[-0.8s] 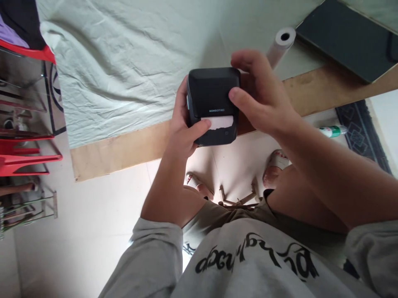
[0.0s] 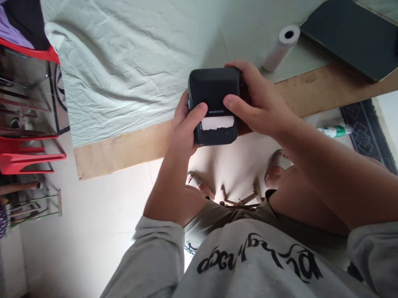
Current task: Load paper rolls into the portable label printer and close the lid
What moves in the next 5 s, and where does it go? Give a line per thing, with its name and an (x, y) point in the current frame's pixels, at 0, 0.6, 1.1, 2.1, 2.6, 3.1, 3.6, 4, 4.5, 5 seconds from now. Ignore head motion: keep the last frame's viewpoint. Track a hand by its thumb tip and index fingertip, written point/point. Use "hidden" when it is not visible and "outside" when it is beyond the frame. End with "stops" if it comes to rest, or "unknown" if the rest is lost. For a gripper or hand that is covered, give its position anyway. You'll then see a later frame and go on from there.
white paper roll with wide black core: (218, 123) (218, 123) (218, 123) (224, 110) (271, 53) (247, 79) (249, 79) (249, 79) hidden hidden
white paper roll with narrow core: (281, 47) (281, 47) (281, 47) (281, 47) (281, 47) (281, 47) (282, 55) (280, 58) (230, 67) (213, 105)
left hand: (203, 100)/(205, 88) (185, 93)/(204, 92) (189, 94)/(204, 93) (203, 97)/(218, 96) (192, 93)/(205, 84) (194, 94)/(208, 82) (195, 93)/(207, 81) (195, 92)/(210, 82) (196, 91)/(207, 82) (198, 97)/(201, 81)
right hand: (225, 101)/(225, 70) (229, 111)/(225, 60) (228, 116)/(224, 55) (231, 109)/(227, 95) (257, 66)/(258, 60) (250, 95)/(249, 62) (281, 72)/(275, 32) (271, 75)/(271, 45) (245, 85)/(245, 44) (225, 116)/(223, 115)

